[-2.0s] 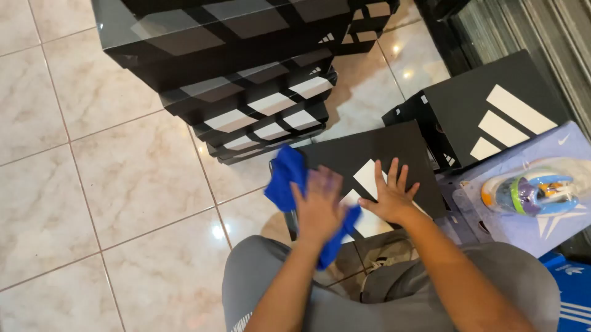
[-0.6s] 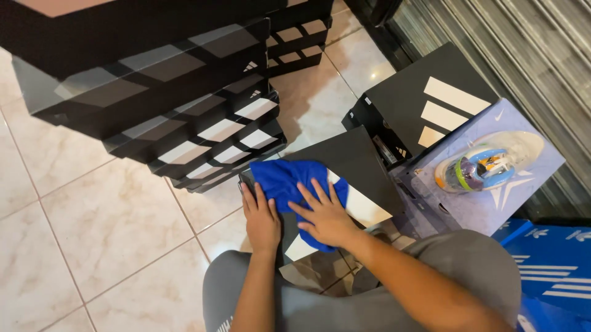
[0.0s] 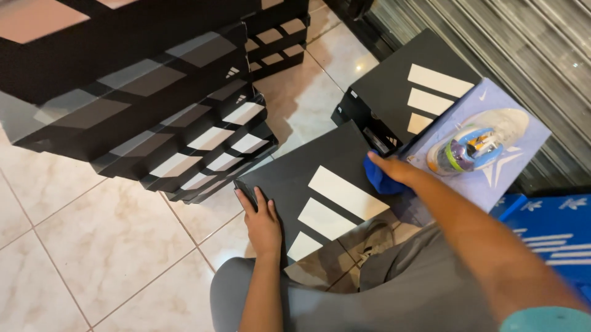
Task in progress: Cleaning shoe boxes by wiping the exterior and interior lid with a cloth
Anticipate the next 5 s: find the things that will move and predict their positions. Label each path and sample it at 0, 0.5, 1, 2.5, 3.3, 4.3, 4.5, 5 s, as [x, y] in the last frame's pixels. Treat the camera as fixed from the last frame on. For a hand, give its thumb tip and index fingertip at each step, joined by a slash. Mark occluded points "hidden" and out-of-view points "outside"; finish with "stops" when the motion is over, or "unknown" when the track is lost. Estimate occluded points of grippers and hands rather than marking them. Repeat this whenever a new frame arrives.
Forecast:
blue cleaning cloth: [382, 178] [424, 198] [340, 127] [265, 105] [227, 155] [273, 154] [242, 121] [247, 107]
black Adidas shoe box: [314, 194] [319, 210] [293, 191] [284, 178] [285, 179] [281, 185] [279, 184] [281, 177]
left hand: [273, 204]/[258, 189] [269, 219]/[240, 200] [191, 184]/[196, 170] [172, 176]/[187, 172] [175, 179]/[196, 172] [175, 191]/[197, 196] [179, 183]/[202, 180] [178, 191]/[201, 187]
right hand: [368, 155]/[381, 166] [392, 180]/[408, 180] [353, 134]/[353, 114] [277, 114]/[280, 78] [234, 173]/[234, 154] [280, 157]/[270, 152] [247, 131]/[243, 117] [249, 129]/[245, 111]

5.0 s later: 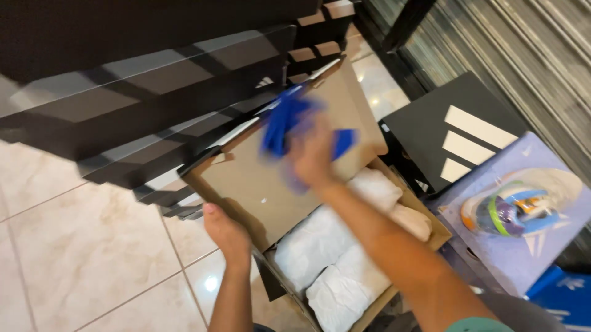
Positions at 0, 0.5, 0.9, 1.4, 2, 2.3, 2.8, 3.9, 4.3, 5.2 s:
blue cleaning cloth: [294, 127] [271, 169] [406, 265] [396, 216] [384, 184] [450, 107] [461, 108] [470, 101] [469, 101] [465, 98]
black Adidas shoe box: [317, 205] [318, 204] [298, 198] [323, 240] [310, 217] [364, 133] [416, 129] [421, 128] [419, 128] [419, 123]
left hand: [206, 205]/[227, 202] [203, 199]/[220, 199] [209, 233]/[212, 207] [265, 252]/[231, 231] [249, 245]/[244, 242] [320, 152]/[306, 153] [391, 127]/[362, 134] [391, 140]/[367, 135] [387, 139]/[365, 137] [398, 138]/[370, 132]
right hand: [291, 150]/[291, 131] [288, 184]/[280, 168] [400, 247]/[401, 251] [392, 201]/[398, 176] [373, 172]/[381, 171] [444, 95]/[450, 89] [460, 96]/[471, 89] [470, 91]/[484, 80] [472, 92]/[486, 84] [468, 82]/[482, 79]

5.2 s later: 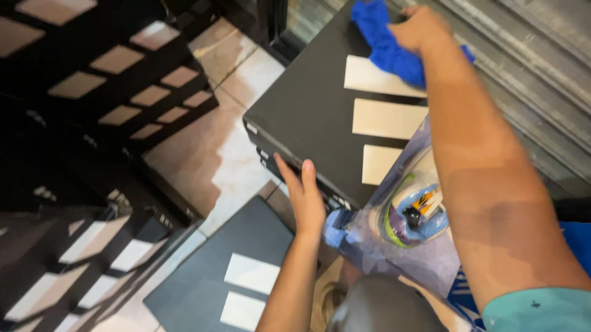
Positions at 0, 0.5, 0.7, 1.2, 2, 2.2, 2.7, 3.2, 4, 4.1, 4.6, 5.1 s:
blue cleaning cloth: [390, 48] [412, 37] [403, 36] [177, 256] [228, 227] [209, 252] [229, 227] [247, 230] [245, 253] [218, 270] [192, 310] [212, 266]
black Adidas shoe box: [344, 103] [366, 124] stops
black Adidas shoe box: [226, 272] [226, 272] [226, 272] [226, 272] [257, 261] [263, 259] [266, 272] [260, 280] [263, 277] stops
left hand: [307, 164]/[278, 155] [284, 213]/[280, 194] [239, 288]/[237, 276] [160, 312]/[143, 299] [159, 312]/[146, 299] [164, 312]/[150, 298] [158, 323]/[149, 307] [158, 327]/[149, 312] [159, 324]/[150, 308] [158, 324]/[149, 309] [157, 326]/[145, 310] [157, 329]/[150, 311]
right hand: [386, 28]/[404, 13] [426, 9]/[427, 9] outside/[433, 9] [184, 249]/[193, 235] [229, 253]/[216, 223] [191, 264]/[186, 243] [196, 230]/[220, 224] [227, 221]/[230, 217] [240, 263]/[247, 257] [213, 280]/[218, 277] outside/[179, 315] [213, 293]/[188, 278]

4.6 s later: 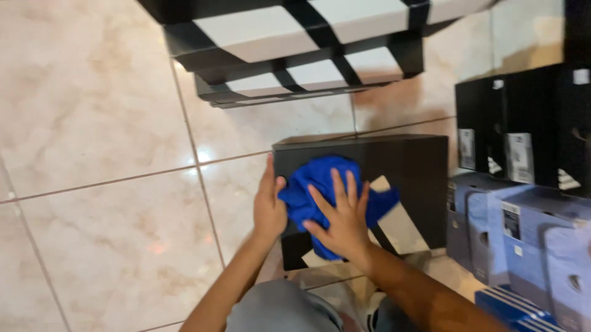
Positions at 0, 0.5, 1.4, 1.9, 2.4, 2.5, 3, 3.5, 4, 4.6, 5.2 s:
blue cleaning cloth: [325, 192] [356, 166] [377, 201] [358, 224] [433, 154] [431, 175] [428, 153] [393, 234] [406, 234] [411, 227] [277, 281]
black Adidas shoe box: [362, 201] [361, 204] [343, 188] [345, 187] [342, 190] [342, 191] [342, 189] [341, 180] [339, 177] [344, 171] [360, 158]
left hand: [282, 179]/[271, 154] [282, 183]/[272, 158] [283, 176]/[268, 153] [285, 172]/[271, 148] [284, 180]/[268, 156] [285, 179]/[268, 155] [287, 175]/[271, 152] [287, 170]/[270, 147] [287, 173]/[273, 149] [285, 173]/[269, 149] [281, 157]/[264, 131]
right hand: [303, 222]/[309, 187] [330, 187]/[323, 157] [353, 226]/[353, 194] [333, 240]/[336, 213] [441, 144]/[424, 133] [438, 167]/[425, 151] [431, 147]/[425, 133] [406, 228]/[393, 224] [439, 224]/[412, 235] [450, 211]/[420, 220] [282, 280]/[278, 262]

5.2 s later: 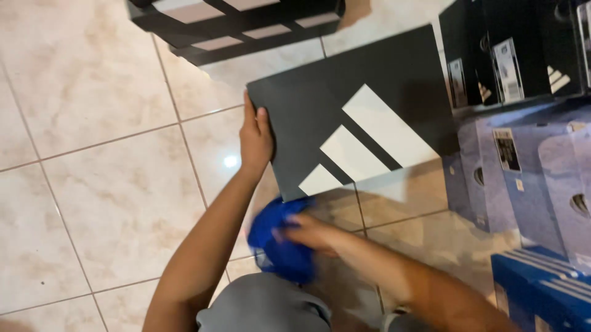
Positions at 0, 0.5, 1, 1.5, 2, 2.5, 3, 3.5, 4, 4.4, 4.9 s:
blue cleaning cloth: [277, 238] [324, 127] [306, 105] [261, 141] [256, 128] [256, 201] [248, 96] outside [424, 17] [427, 7] [403, 17]
black Adidas shoe box: [353, 113] [359, 115] [362, 112] [362, 111] [357, 112] [362, 137] [360, 95] [362, 82] [347, 96] [335, 99] [334, 110]
left hand: [263, 110]/[247, 89] [337, 155]/[334, 114] [292, 128]/[286, 109] [269, 167]/[277, 170] [269, 157]/[281, 167] [259, 211]/[259, 217] [250, 104]/[248, 89] [428, 3]/outside [409, 48]/[440, 10] [423, 46]/outside [406, 55]/[419, 6]
right hand: [279, 234]/[280, 223] [386, 95]/[397, 64] [398, 80]/[427, 47] [396, 85]/[423, 49] [401, 84]/[429, 49] [419, 98]/[431, 62] [527, 34]/[487, 28] [444, 65]/[461, 37] [461, 58]/[452, 45] [464, 63]/[438, 52] [455, 70]/[436, 56]

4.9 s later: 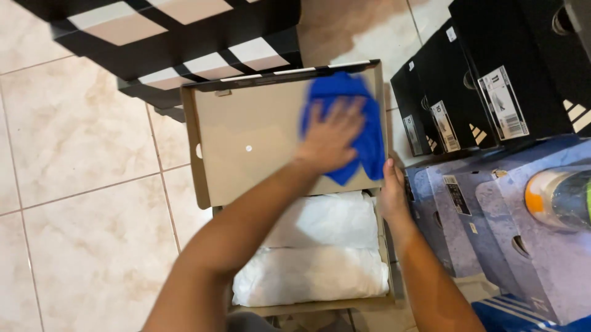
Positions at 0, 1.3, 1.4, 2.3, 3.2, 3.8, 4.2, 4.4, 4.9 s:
blue cleaning cloth: [346, 122] [278, 120] [331, 121] [368, 140] [348, 159] [173, 235] [201, 193] [215, 179] [201, 202]
black Adidas shoe box: [295, 194] [307, 194] [307, 193] [307, 193] [312, 190] [311, 193] [322, 195] [321, 195] [316, 197]
left hand: [353, 149]/[358, 114] [287, 140]/[282, 112] [333, 143]/[334, 112] [371, 166]/[384, 137] [330, 179]/[344, 162] [158, 231]/[166, 235] [206, 195]/[202, 190] [227, 181]/[222, 175] [199, 201]/[199, 194]
right hand: [393, 163]/[379, 150] [400, 164]/[388, 153] [400, 165]/[387, 153] [407, 168]/[394, 156] [411, 166]/[395, 161] [413, 154]/[394, 150] [437, 156]/[410, 148] [411, 152]/[406, 144] [450, 162]/[414, 148]

